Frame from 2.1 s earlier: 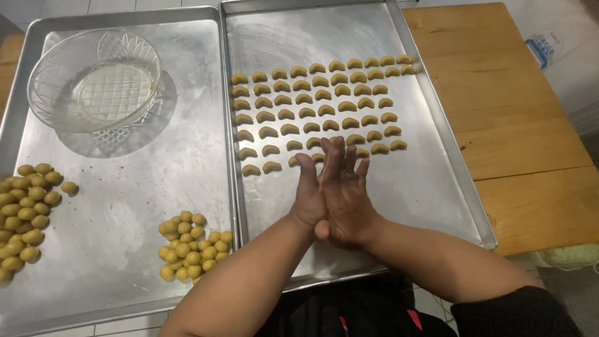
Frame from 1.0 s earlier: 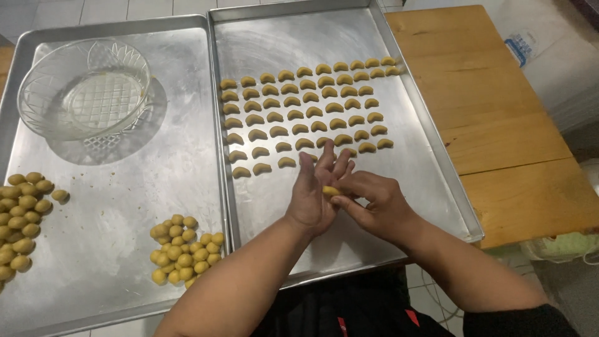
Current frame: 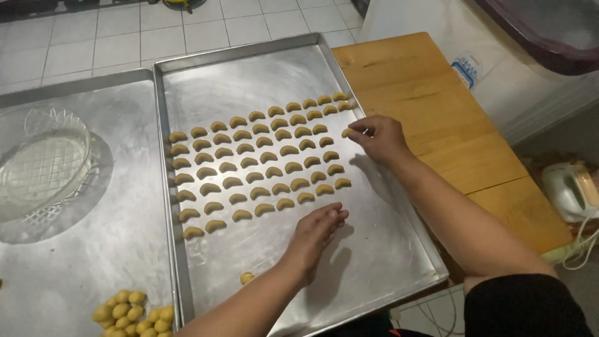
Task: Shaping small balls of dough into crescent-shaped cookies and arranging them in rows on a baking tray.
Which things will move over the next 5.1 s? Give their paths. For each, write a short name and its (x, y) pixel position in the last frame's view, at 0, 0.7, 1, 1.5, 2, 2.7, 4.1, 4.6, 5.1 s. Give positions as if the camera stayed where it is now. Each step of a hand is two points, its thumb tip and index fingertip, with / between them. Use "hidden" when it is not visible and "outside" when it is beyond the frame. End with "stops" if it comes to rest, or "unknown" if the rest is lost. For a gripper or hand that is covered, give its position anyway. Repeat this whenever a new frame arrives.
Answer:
small yellow dough piece: (346, 133) (332, 124) stops
small yellow dough piece: hidden hidden hidden (266, 289) (260, 249) hidden hidden hidden hidden
left hand: (335, 212)/(341, 205) (321, 208)/(326, 200) (299, 196)/(308, 192) (261, 201)/(287, 204) (243, 200)/(295, 201) (216, 217)/(289, 199) (196, 230)/(294, 189) (214, 227)/(280, 199) (216, 239)/(273, 192)
right hand: (347, 133)/(349, 129) (333, 123)/(334, 127) (338, 127)/(339, 113) (271, 307)/(267, 282) (255, 257)/(255, 239) (234, 335)/(240, 222) (251, 267)/(276, 188) (256, 332)/(257, 223) (261, 253)/(284, 174)

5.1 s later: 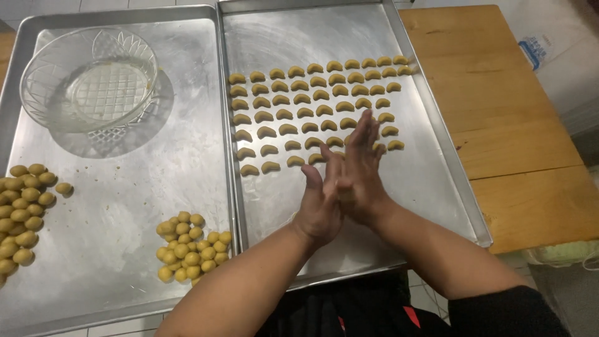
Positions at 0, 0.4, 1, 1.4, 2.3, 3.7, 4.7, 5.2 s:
small yellow dough piece: hidden (341, 190) (340, 192) (339, 194) (414, 123) (410, 83) stops
left hand: (304, 165)/(348, 136) (292, 171)/(350, 138) (290, 151)/(356, 128) (290, 156)/(344, 140) (386, 138)/(381, 142) (386, 142)/(385, 143) (299, 140)/(359, 144) (313, 149)/(380, 145)
right hand: (341, 187)/(364, 119) (350, 173)/(369, 114) (323, 224)/(339, 145) (342, 207)/(349, 176) (417, 122)/(420, 116) (386, 161)/(384, 155) (359, 188)/(344, 135) (317, 252)/(329, 162)

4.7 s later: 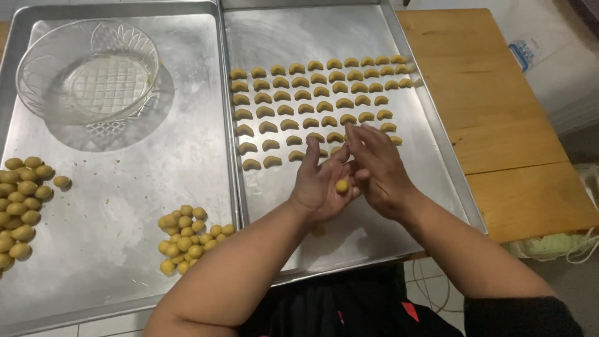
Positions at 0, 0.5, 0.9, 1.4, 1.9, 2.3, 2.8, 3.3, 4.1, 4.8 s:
small yellow dough piece: (342, 186) hidden hidden hidden hidden hidden hidden (357, 187) (411, 149) (398, 86)
left hand: (302, 134)/(360, 137) (317, 142)/(381, 139) (311, 147)/(363, 152) (308, 147)/(388, 152) (320, 145)/(383, 149) (327, 141)/(373, 136) (315, 148)/(378, 148) (308, 150)/(361, 148) (385, 143)/(384, 152) (381, 162)/(382, 160)
right hand: (362, 180)/(346, 129) (320, 244)/(331, 156) (326, 251)/(339, 163) (361, 181)/(382, 118) (346, 210)/(364, 132) (339, 229)/(361, 146) (339, 221)/(359, 143) (350, 207)/(356, 176) (393, 162)/(388, 149) (389, 97)/(391, 87)

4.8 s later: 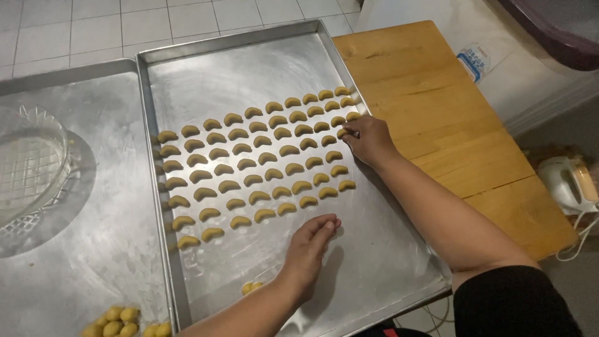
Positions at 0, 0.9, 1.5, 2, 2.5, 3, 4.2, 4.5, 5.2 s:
left hand: (331, 224)/(336, 216) (276, 226)/(295, 223) (222, 221)/(278, 238) (205, 240)/(293, 222) (201, 250)/(283, 210) (208, 260)/(295, 228) (206, 276)/(288, 235) (202, 261)/(303, 223) (204, 260)/(294, 219)
right hand: (342, 136)/(343, 125) (269, 336)/(280, 298) (266, 273)/(257, 226) outside/(231, 247) (258, 279)/(275, 209) (260, 290)/(287, 191) (249, 336)/(264, 222) (256, 276)/(287, 191) (268, 289)/(286, 194)

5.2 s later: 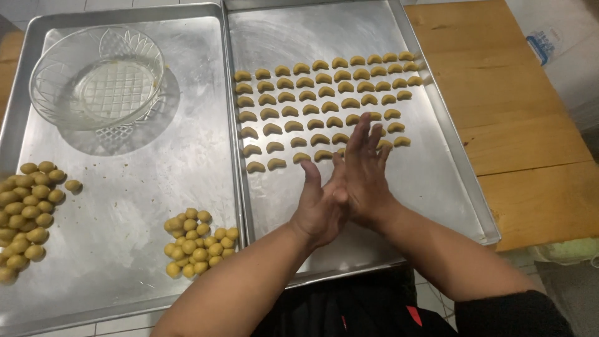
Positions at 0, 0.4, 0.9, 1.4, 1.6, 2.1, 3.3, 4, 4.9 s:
small yellow dough piece: hidden hidden hidden hidden (334, 197) (347, 203) (402, 108) (406, 104) (406, 104)
left hand: (299, 154)/(364, 146) (298, 172)/(358, 151) (298, 174)/(354, 132) (293, 157)/(358, 144) (289, 156)/(351, 143) (320, 155)/(337, 140) (374, 193)/(377, 178) (369, 182)/(368, 167) (335, 146)/(367, 166)
right hand: (336, 201)/(358, 124) (340, 192)/(366, 122) (330, 220)/(347, 140) (325, 209)/(345, 133) (365, 191)/(358, 119) (346, 209)/(341, 196) (405, 109)/(405, 104) (393, 144)/(391, 131) (336, 208)/(337, 194)

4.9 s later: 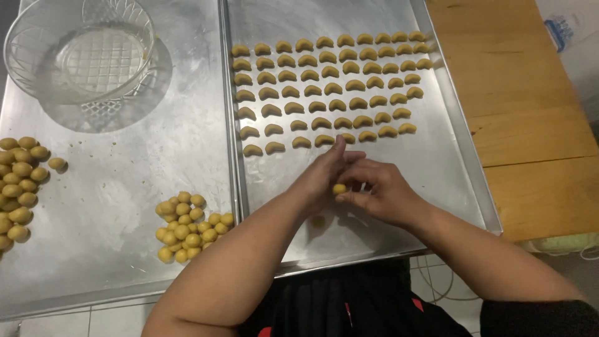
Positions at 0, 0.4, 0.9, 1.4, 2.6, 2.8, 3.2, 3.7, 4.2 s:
small yellow dough piece: (340, 189) (343, 191) (349, 194) hidden hidden hidden hidden (347, 184) (400, 183)
left hand: (338, 133)/(370, 155) (307, 136)/(368, 139) (293, 142)/(378, 139) (325, 142)/(391, 156) (310, 144)/(360, 140) (308, 150)/(368, 140) (306, 144)/(356, 131) (303, 138)/(370, 133) (419, 131)/(407, 132)
right hand: (335, 199)/(337, 183) (322, 206)/(324, 136) (332, 195)/(357, 132) (341, 193)/(367, 113) (322, 252)/(339, 157) (352, 164)/(384, 102) (353, 167)/(384, 102) (355, 190)/(370, 132) (403, 190)/(399, 176)

